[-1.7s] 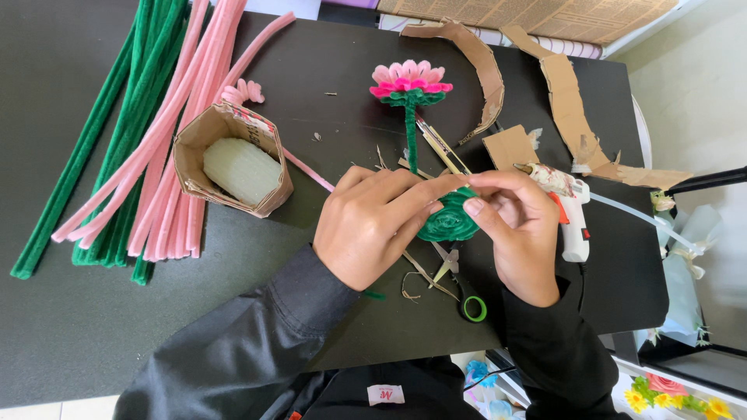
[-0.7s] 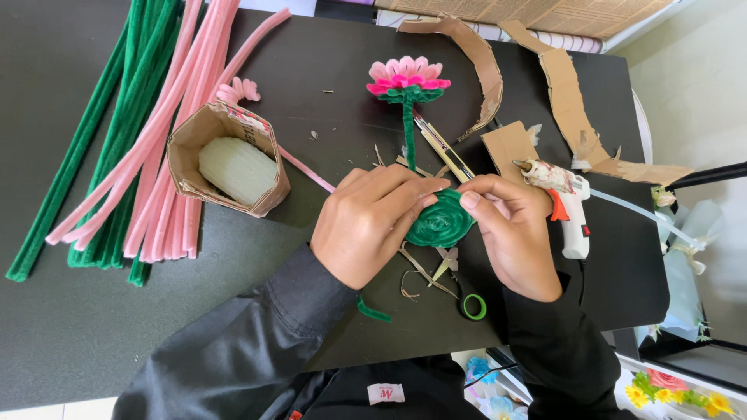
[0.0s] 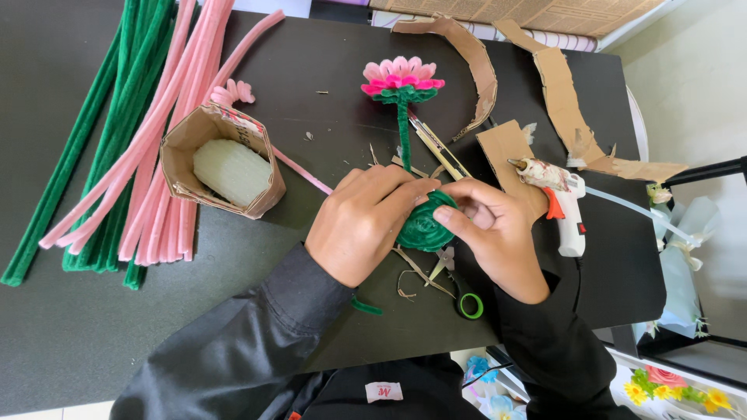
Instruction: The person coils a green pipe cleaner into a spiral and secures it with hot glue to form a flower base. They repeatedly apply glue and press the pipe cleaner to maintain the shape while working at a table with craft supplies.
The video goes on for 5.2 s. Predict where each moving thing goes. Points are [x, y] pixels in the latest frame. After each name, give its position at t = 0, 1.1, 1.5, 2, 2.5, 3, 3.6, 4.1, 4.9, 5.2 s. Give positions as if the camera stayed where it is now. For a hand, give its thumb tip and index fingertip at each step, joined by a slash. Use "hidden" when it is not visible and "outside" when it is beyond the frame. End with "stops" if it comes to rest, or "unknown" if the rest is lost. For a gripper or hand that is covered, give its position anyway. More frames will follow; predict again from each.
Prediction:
green pipe cleaner spiral: [425, 223] [429, 216] [433, 216] [434, 191] [434, 187] [439, 204] [433, 205] [434, 204] [444, 202] [443, 202]
white hot glue gun: [563, 191] [563, 191] [563, 191] [563, 191] [556, 192] [565, 196] [603, 213] [617, 218] [563, 227] [561, 225]
square cardboard piece: [510, 161] [510, 161] [510, 161] [510, 161] [508, 175] [507, 181] [545, 193] [534, 187] stops
left hand: [418, 193]/[432, 182] [424, 200]/[436, 171] [422, 198]/[436, 171] [415, 193]/[402, 139] [411, 201]/[415, 152] [412, 199]/[416, 140] [411, 200]/[419, 152] [408, 201]/[423, 160] [424, 204]/[432, 168] [423, 205]/[431, 169]
right hand: [436, 210]/[430, 199] [444, 207]/[444, 188] [447, 201]/[446, 189] [569, 216]/[581, 200] [551, 226]/[567, 220] [537, 217]/[566, 230] [566, 237]/[617, 239] [581, 242]/[620, 243] [527, 247]/[565, 285] [528, 245]/[558, 277]

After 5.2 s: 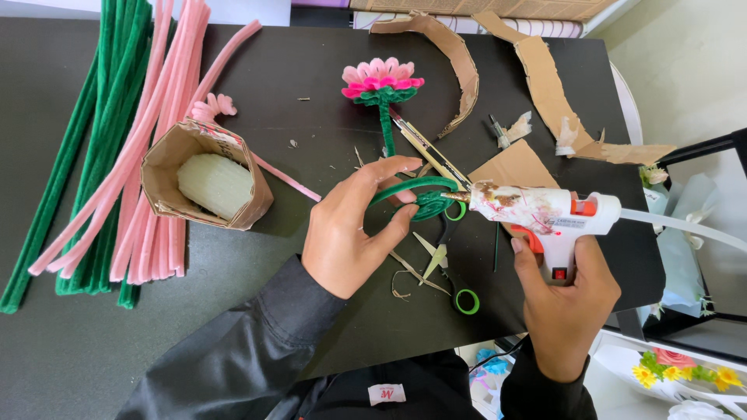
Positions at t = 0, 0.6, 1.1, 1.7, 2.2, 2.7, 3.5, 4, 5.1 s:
green pipe cleaner spiral: [427, 202] [427, 202] [421, 204] [417, 198] [415, 200] [412, 201] [414, 199] [419, 189] [432, 190]
white hot glue gun: [549, 216] [547, 216] [545, 219] [568, 235] [540, 235] [546, 229] [546, 222] [620, 221] [578, 210]
right hand: [519, 237]/[551, 268] [518, 237]/[556, 278] [520, 239]/[548, 257] [536, 240]/[582, 237] [514, 246]/[553, 228] [522, 242]/[556, 232] [524, 237]/[560, 217] [569, 242]/[590, 240] [682, 378]/[706, 406]

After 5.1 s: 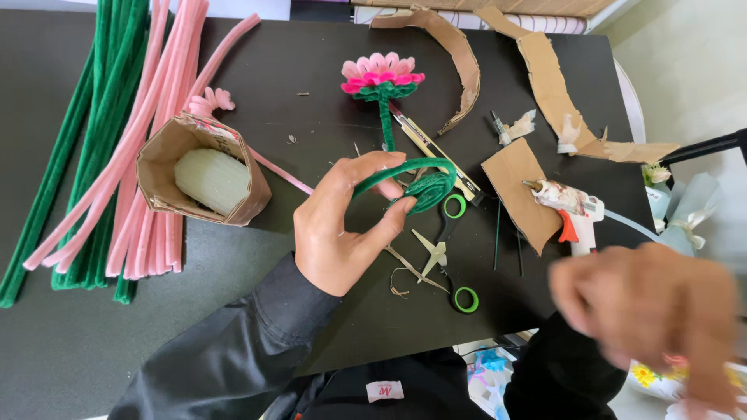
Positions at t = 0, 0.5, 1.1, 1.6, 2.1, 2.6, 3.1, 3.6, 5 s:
green pipe cleaner spiral: [428, 189] [426, 191] [421, 189] [422, 189] [422, 190] [423, 187] [416, 186] [424, 200] [425, 214]
left hand: [409, 198]/[396, 160] [400, 191]/[379, 160] [374, 166]/[369, 168] [383, 178]/[400, 160] [401, 183]/[396, 165] [399, 181]/[397, 167] [392, 182]/[398, 168] [401, 190]/[411, 168] [400, 197]/[416, 174]
right hand: [679, 383]/[704, 411] [445, 201]/[448, 165] [447, 192]/[447, 182] [446, 189]/[450, 180] [444, 186]/[446, 181] [445, 185]/[447, 180] [439, 189]/[446, 129] [445, 181]/[440, 168] [452, 197]/[440, 195]

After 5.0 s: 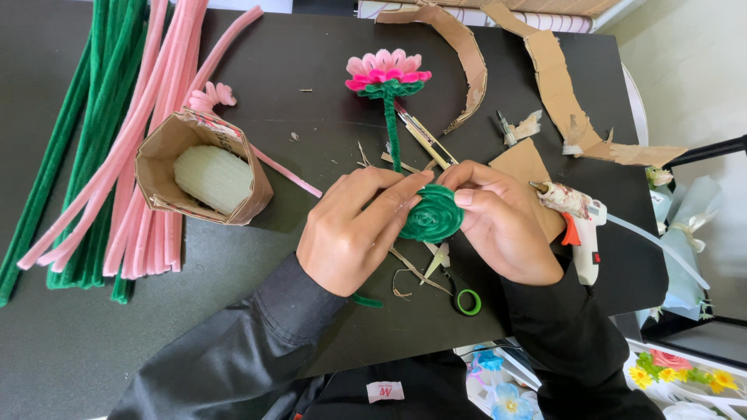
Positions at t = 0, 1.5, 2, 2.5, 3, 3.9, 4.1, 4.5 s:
left hand: [406, 197]/[424, 174] [414, 207]/[433, 191] [412, 200]/[423, 181] [410, 198]/[417, 184] [409, 196]/[418, 186] [411, 198]/[420, 188] [426, 213]/[424, 183] [414, 198]/[413, 174]
right hand: [458, 198]/[446, 196] [461, 203]/[450, 188] [471, 197]/[460, 181] [474, 192]/[464, 180] [475, 194]/[464, 182] [474, 193]/[461, 182] [475, 191]/[462, 181] [480, 181]/[455, 179]

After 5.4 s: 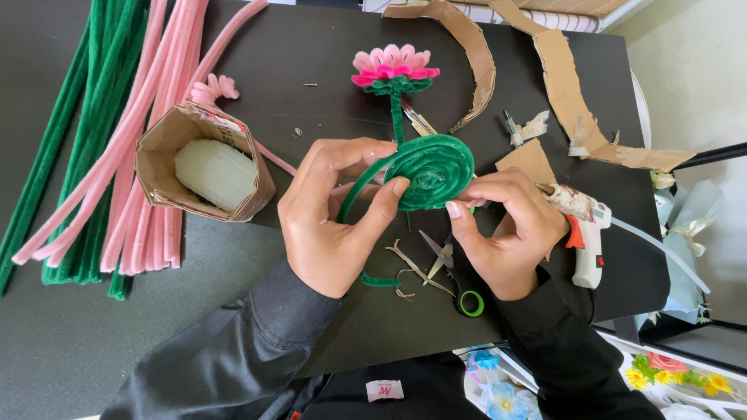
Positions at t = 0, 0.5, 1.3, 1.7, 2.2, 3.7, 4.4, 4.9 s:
green pipe cleaner spiral: [430, 173] [428, 171] [436, 177] [442, 182] [437, 177] [433, 174] stops
left hand: [397, 180]/[386, 151] [397, 179]/[387, 155] [409, 191]/[402, 170] [414, 195]/[407, 174] [407, 189]/[402, 168] [399, 181]/[388, 159] stops
right hand: [451, 193]/[463, 197] [499, 182]/[497, 190] [458, 184]/[463, 189] [470, 194]/[474, 199] [454, 191]/[465, 196] [492, 189]/[492, 198] [461, 186]/[454, 187] [468, 186]/[472, 185]

